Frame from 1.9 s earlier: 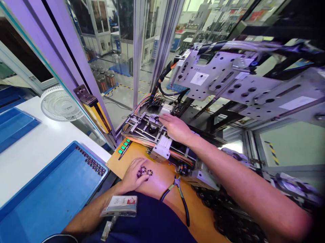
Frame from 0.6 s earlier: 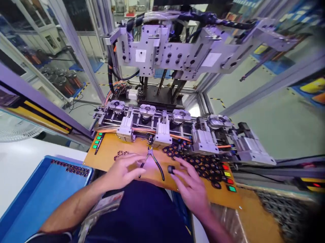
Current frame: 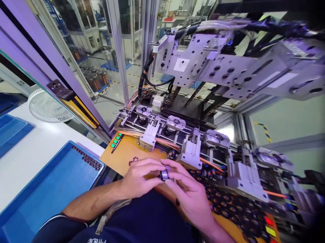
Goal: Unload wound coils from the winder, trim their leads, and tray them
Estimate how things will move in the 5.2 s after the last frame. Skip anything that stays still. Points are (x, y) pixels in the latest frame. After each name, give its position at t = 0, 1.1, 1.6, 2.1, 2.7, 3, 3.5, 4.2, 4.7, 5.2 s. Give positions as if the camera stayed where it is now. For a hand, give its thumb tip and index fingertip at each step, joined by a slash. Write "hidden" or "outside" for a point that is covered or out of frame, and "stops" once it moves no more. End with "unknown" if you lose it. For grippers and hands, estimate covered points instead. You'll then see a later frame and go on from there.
bare black stator core: (164, 175) (176, 119) (175, 119) (177, 121) stops
bare black stator core: hidden hidden hidden hidden (221, 211) (206, 210) (198, 176) (220, 135) stops
left hand: (163, 180)/(166, 168) (129, 159)/(128, 151) (130, 159)/(129, 151) (162, 132)/(166, 121) (180, 138)/(184, 122) (202, 214)/(206, 196) (177, 189)/(180, 170) (145, 165)/(144, 158) (155, 159)/(158, 153) (219, 146)/(224, 142)
right hand: (169, 178)/(164, 176) (179, 121)/(176, 124) (177, 122)/(177, 123) (199, 127)/(188, 120) (223, 216)/(218, 211) (215, 221)/(210, 215) (206, 178)/(199, 177) (226, 138)/(218, 138) (232, 147)/(217, 140) (284, 236)/(282, 220)

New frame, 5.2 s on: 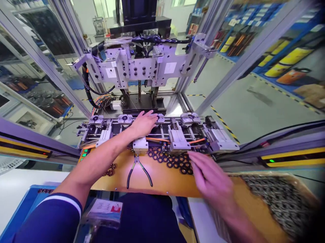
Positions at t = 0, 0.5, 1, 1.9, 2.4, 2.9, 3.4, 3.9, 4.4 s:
red wire-wound stator coil: (104, 172) (104, 172) (104, 172) (104, 172) (104, 172) (104, 172) (105, 172) (93, 176) (83, 185)
bare black stator core: hidden (170, 164) (148, 177) (193, 115) stops
left hand: (155, 125)/(158, 120) (158, 156)/(161, 139) (148, 185)/(150, 171) (99, 183)/(94, 174) (103, 178)/(98, 170) (103, 181)/(95, 176) (109, 174)/(101, 166) (98, 174)/(90, 167) (88, 183)/(81, 175)
right hand: (192, 165)/(185, 155) (168, 167)/(169, 167) (147, 181)/(143, 182) (197, 114)/(191, 117) (201, 116)/(191, 116) (205, 123)/(191, 118) (231, 149)/(229, 134) (246, 175)/(251, 160) (231, 174)/(225, 162)

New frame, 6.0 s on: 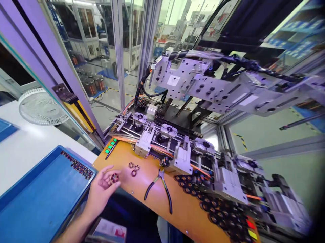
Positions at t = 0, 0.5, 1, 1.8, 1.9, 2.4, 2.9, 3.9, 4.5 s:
red wire-wound stator coil: (115, 178) (120, 183) outside outside outside outside outside outside outside
left hand: (119, 181)/(112, 167) (123, 186)/(116, 177) outside outside outside outside outside outside outside

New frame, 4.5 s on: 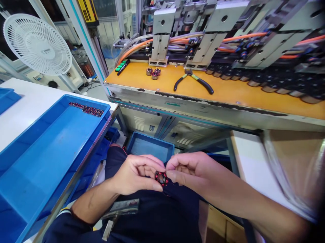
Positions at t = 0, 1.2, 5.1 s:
left hand: (162, 196)/(165, 170) (160, 207)/(166, 178) (156, 168)/(168, 169)
right hand: (165, 173)/(171, 183) (182, 190)/(173, 181) (178, 173)/(174, 175)

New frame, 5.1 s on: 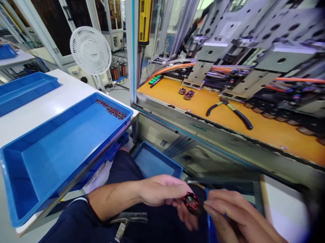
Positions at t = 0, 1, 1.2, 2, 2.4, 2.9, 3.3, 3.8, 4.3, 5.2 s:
black and green cutting pliers: (226, 107) (226, 107) (226, 107) (226, 107) (226, 107) (226, 107) (226, 107) (227, 102) (230, 173) (190, 204)
red wire-wound stator coil: (191, 201) (192, 183) (194, 185) (195, 188) (197, 190) (192, 191) (187, 186) (177, 168) (173, 165) (180, 174)
left hand: (185, 191)/(193, 196) (194, 199)/(190, 183) (195, 200)/(190, 184) (198, 201)/(203, 182) (197, 202)/(202, 186) (193, 198)/(207, 192) (186, 199)/(198, 198) (176, 173)/(182, 170) (172, 171)/(178, 166) (178, 179)/(187, 174)
right hand: (210, 205)/(205, 206) (197, 189)/(194, 194) (194, 191)/(184, 181) (195, 201)/(202, 192) (202, 197)/(205, 200) (229, 230)/(208, 210) (215, 180)/(217, 199) (215, 101)/(222, 106) (223, 178)/(224, 160) (187, 219)/(186, 189)

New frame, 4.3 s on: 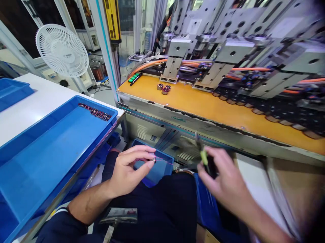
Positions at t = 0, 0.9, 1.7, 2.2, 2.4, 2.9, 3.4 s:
black and green cutting pliers: (204, 157) (173, 192) (181, 191) (181, 202) (176, 199) (176, 198) (175, 196)
red wire-wound stator coil: (152, 159) (159, 167) (157, 167) (158, 172) (157, 173) (156, 173) (155, 172)
left hand: (152, 165)/(156, 159) (158, 171)/(164, 165) (157, 177)/(154, 159) (156, 178)/(161, 167) (154, 182)/(158, 166) (154, 183)/(157, 164) (154, 182)/(155, 161)
right hand: (198, 163)/(197, 147) (171, 207)/(167, 180) (182, 207)/(175, 183) (189, 233)/(178, 194) (185, 235)/(173, 195) (183, 228)/(170, 191) (181, 227)/(169, 189)

